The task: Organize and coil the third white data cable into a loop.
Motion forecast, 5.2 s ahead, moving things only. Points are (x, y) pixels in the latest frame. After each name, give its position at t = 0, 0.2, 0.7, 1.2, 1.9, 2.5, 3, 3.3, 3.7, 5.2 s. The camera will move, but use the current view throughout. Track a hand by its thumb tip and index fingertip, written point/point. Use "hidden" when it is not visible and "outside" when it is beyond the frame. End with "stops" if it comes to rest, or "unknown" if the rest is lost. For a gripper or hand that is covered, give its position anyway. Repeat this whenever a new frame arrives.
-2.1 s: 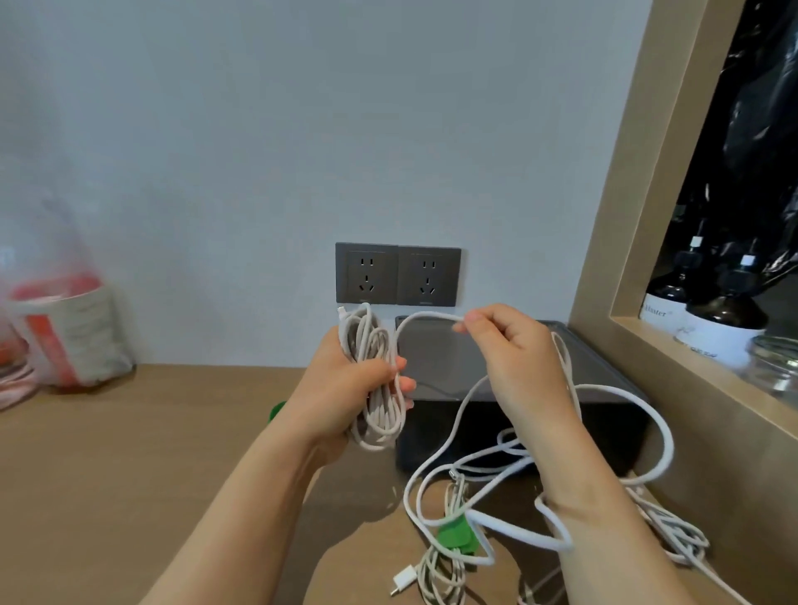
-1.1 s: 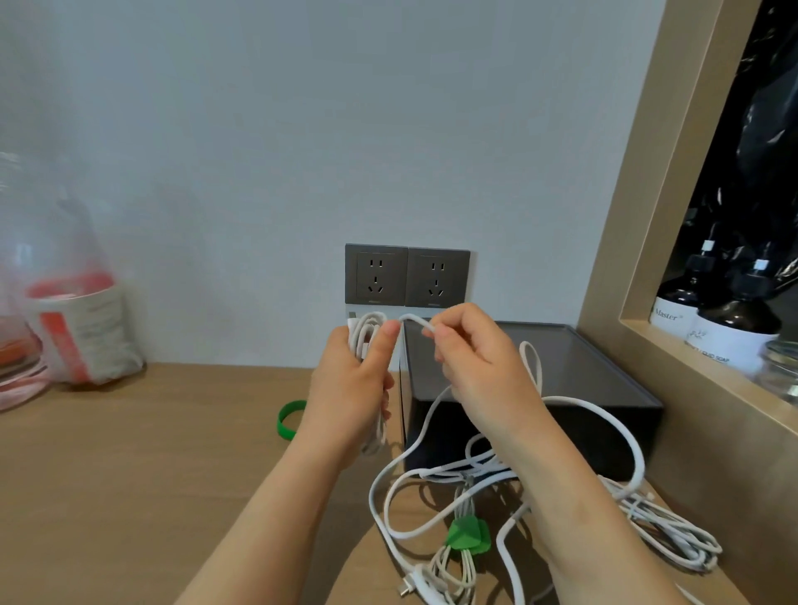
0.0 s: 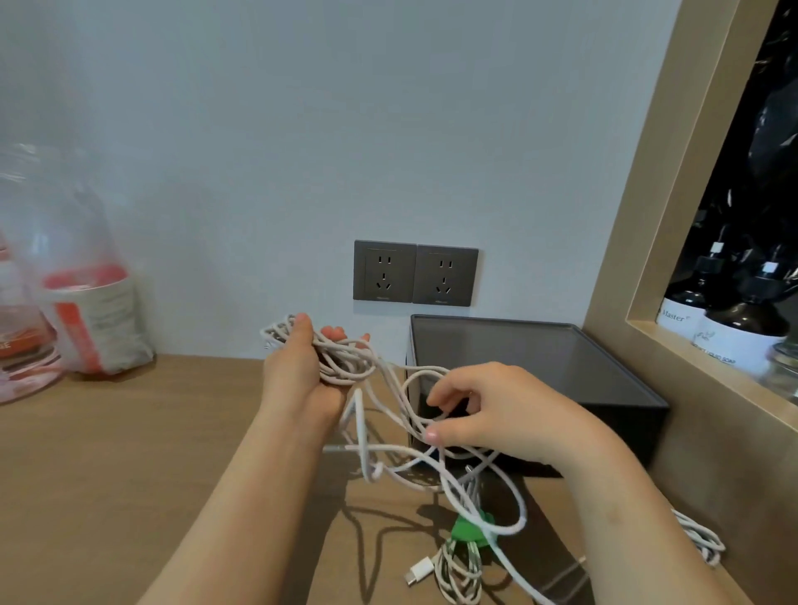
long white data cable: (347, 362) (358, 357) (338, 354) (341, 360) (368, 368) (370, 368) (371, 368) (375, 362) (379, 325) (359, 386)
left hand: (309, 310)/(329, 324) (351, 310)/(351, 320) (335, 311)/(333, 322) (323, 310)/(327, 324) (373, 296)/(370, 295) (393, 316)/(390, 314) (399, 314)/(396, 312) (412, 309)/(409, 312) (381, 249)/(384, 260) (407, 312)/(413, 312)
right hand: (412, 428)/(415, 403) (384, 412)/(393, 394) (510, 337)/(499, 352) (459, 338)/(436, 314) (393, 352)/(373, 363) (451, 352)/(432, 352) (478, 354)/(458, 344) (516, 332)/(518, 312) (661, 298)/(687, 262) (514, 431)/(500, 463)

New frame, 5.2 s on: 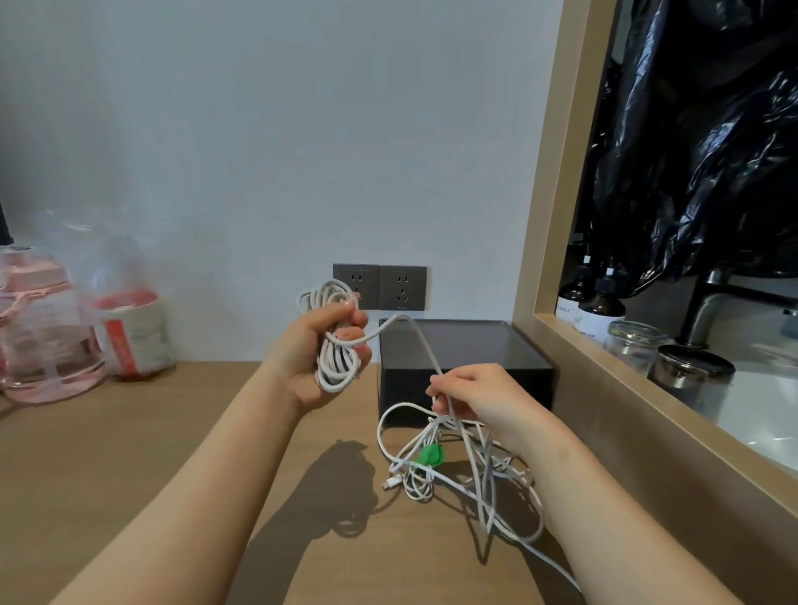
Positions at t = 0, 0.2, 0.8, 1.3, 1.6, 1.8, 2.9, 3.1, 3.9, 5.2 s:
long white data cable: (335, 349) (339, 359) (364, 407) (381, 428) (375, 442) (364, 436) (353, 413) (365, 420) (370, 425) (365, 384)
left hand: (358, 304)/(363, 304) (367, 331)/(365, 337) (395, 383)/(390, 370) (411, 416)/(408, 388) (410, 435)/(404, 409) (405, 408)/(397, 413) (357, 342)/(355, 355) (371, 360)/(366, 367) (388, 361)/(378, 373) (349, 333)/(332, 332)
right hand: (432, 376)/(423, 396) (455, 339)/(439, 389) (399, 368)/(414, 393) (403, 345)/(409, 375) (413, 338)/(416, 358) (416, 341)/(416, 356) (408, 415)/(382, 386) (403, 401)/(395, 378) (422, 372)/(418, 375) (360, 442)/(376, 424)

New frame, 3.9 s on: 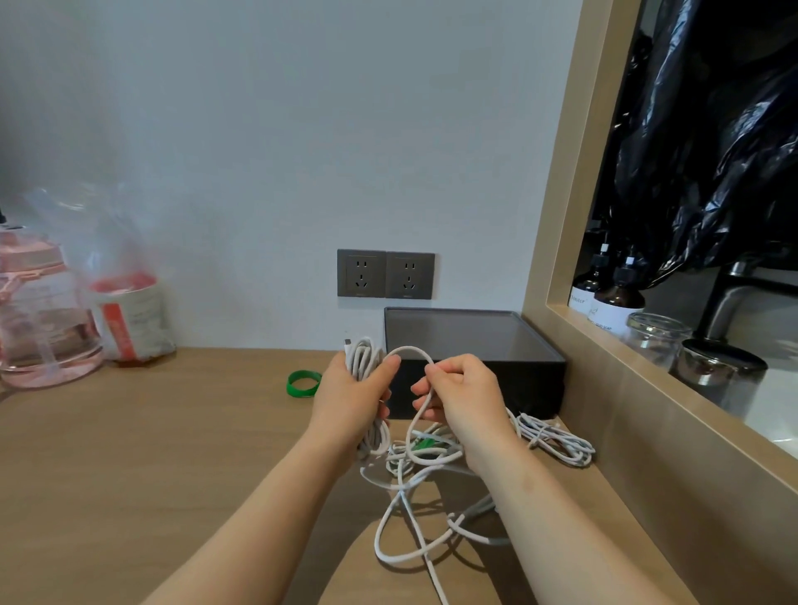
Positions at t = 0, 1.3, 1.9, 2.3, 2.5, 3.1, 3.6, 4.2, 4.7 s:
long white data cable: (375, 418) (370, 375) (362, 350) (360, 339) (355, 363) (365, 405) (386, 430) (371, 395) (360, 387)
left hand: (394, 351)/(384, 363) (354, 320)/(336, 319) (336, 298)/(318, 297) (337, 284)/(356, 300) (363, 303)/(366, 324) (407, 366)/(401, 373) (416, 417)/(422, 379) (402, 365)/(388, 381) (386, 344)/(376, 357)
right hand: (430, 363)/(426, 366) (364, 435)/(382, 416) (373, 385)/(367, 439) (381, 415)/(385, 446) (412, 384)/(404, 392) (438, 345)/(433, 321) (421, 352)/(405, 346) (450, 330)/(445, 334) (448, 323)/(433, 334)

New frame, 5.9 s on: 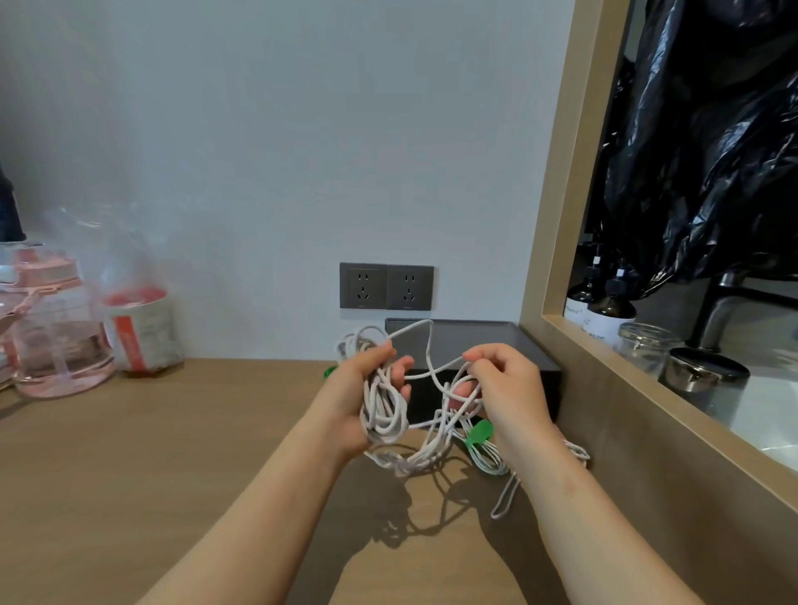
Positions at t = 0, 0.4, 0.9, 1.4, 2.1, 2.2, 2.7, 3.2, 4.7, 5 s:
long white data cable: (380, 399) (395, 397) (361, 344) (342, 320) (350, 369) (352, 382) (320, 346) (353, 388) (357, 374) (353, 365)
left hand: (397, 346)/(411, 358) (419, 346)/(424, 357) (373, 290)/(373, 301) (344, 261)/(344, 275) (366, 318)/(370, 330) (368, 336)/(372, 350) (314, 295)/(314, 312) (364, 344)/(370, 350) (379, 361)/(374, 355) (372, 331)/(374, 340)
right hand: (475, 364)/(460, 356) (458, 372)/(446, 364) (489, 402)/(476, 382) (462, 395)/(446, 396) (406, 415)/(406, 429) (395, 406)/(409, 400) (478, 409)/(472, 426) (415, 343)/(400, 333) (402, 299)/(392, 308) (388, 320)/(387, 321)

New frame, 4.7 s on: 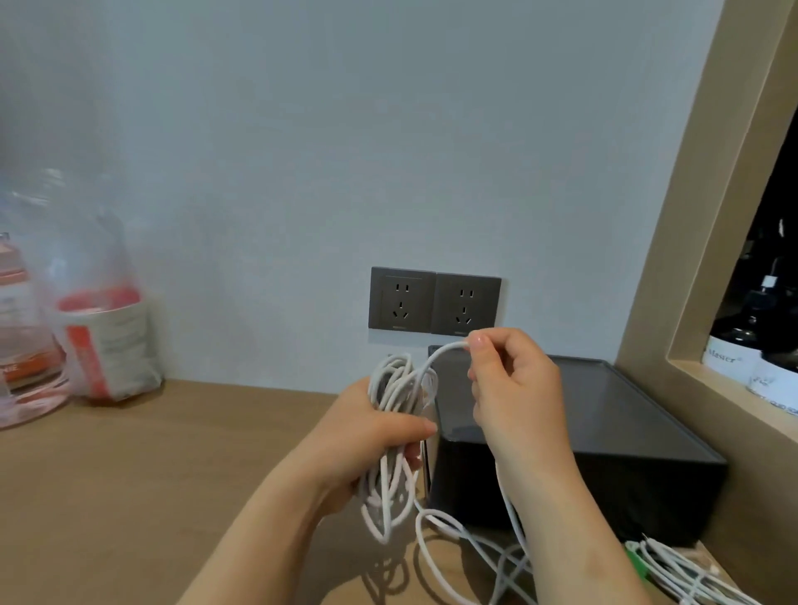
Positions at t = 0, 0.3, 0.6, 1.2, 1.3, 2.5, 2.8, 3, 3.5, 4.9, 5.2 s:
long white data cable: (393, 452) (386, 433) (367, 412) (358, 415) (360, 415) (353, 405) (376, 431) (384, 449) (338, 393) (339, 402) (336, 416)
left hand: (426, 426)/(420, 415) (418, 378)/(422, 395) (372, 348)/(375, 363) (366, 358)/(368, 359) (367, 356)/(370, 358) (362, 356)/(361, 361) (405, 392)/(398, 399) (419, 416)/(420, 408) (335, 335)/(339, 349) (334, 362)/(327, 313) (307, 317)/(320, 341)
right hand: (472, 331)/(456, 346) (445, 361)/(444, 364) (354, 423)/(392, 341) (408, 370)/(414, 339) (417, 371)/(409, 350) (361, 406)/(360, 408) (419, 349)/(407, 336) (417, 349)/(408, 349) (340, 414)/(354, 390) (355, 411)/(319, 356) (362, 415)/(311, 406)

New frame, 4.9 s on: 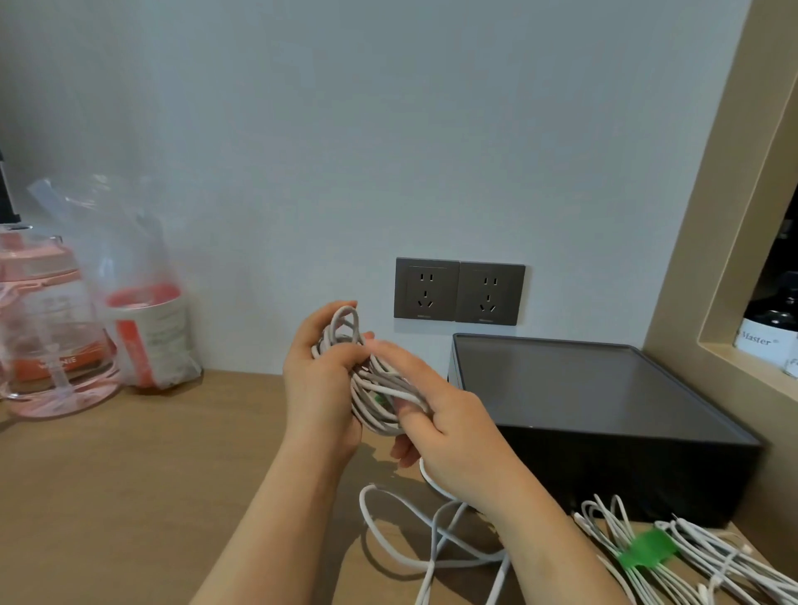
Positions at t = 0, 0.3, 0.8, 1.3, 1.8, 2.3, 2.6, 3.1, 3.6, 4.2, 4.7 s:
long white data cable: (374, 387) (372, 399) (372, 387) (393, 373) (380, 361) (312, 361) (302, 367) (429, 443) (491, 543) (545, 525) (431, 470)
left hand: (367, 349)/(360, 303) (340, 307)/(353, 329) (320, 314)/(331, 333) (382, 314)/(381, 319) (380, 315)/(392, 321) (328, 299)/(296, 332) (335, 308)/(309, 320) (478, 450)/(475, 448) (541, 522)/(546, 519) (609, 485)/(604, 542) (465, 412)/(452, 435)
right hand: (389, 395)/(358, 343) (396, 398)/(350, 390) (392, 363)/(395, 367) (418, 352)/(409, 358) (390, 368)/(420, 326) (454, 427)/(482, 475) (474, 423)/(477, 441) (491, 371)/(491, 389) (564, 433)/(568, 451) outside/(795, 502) outside

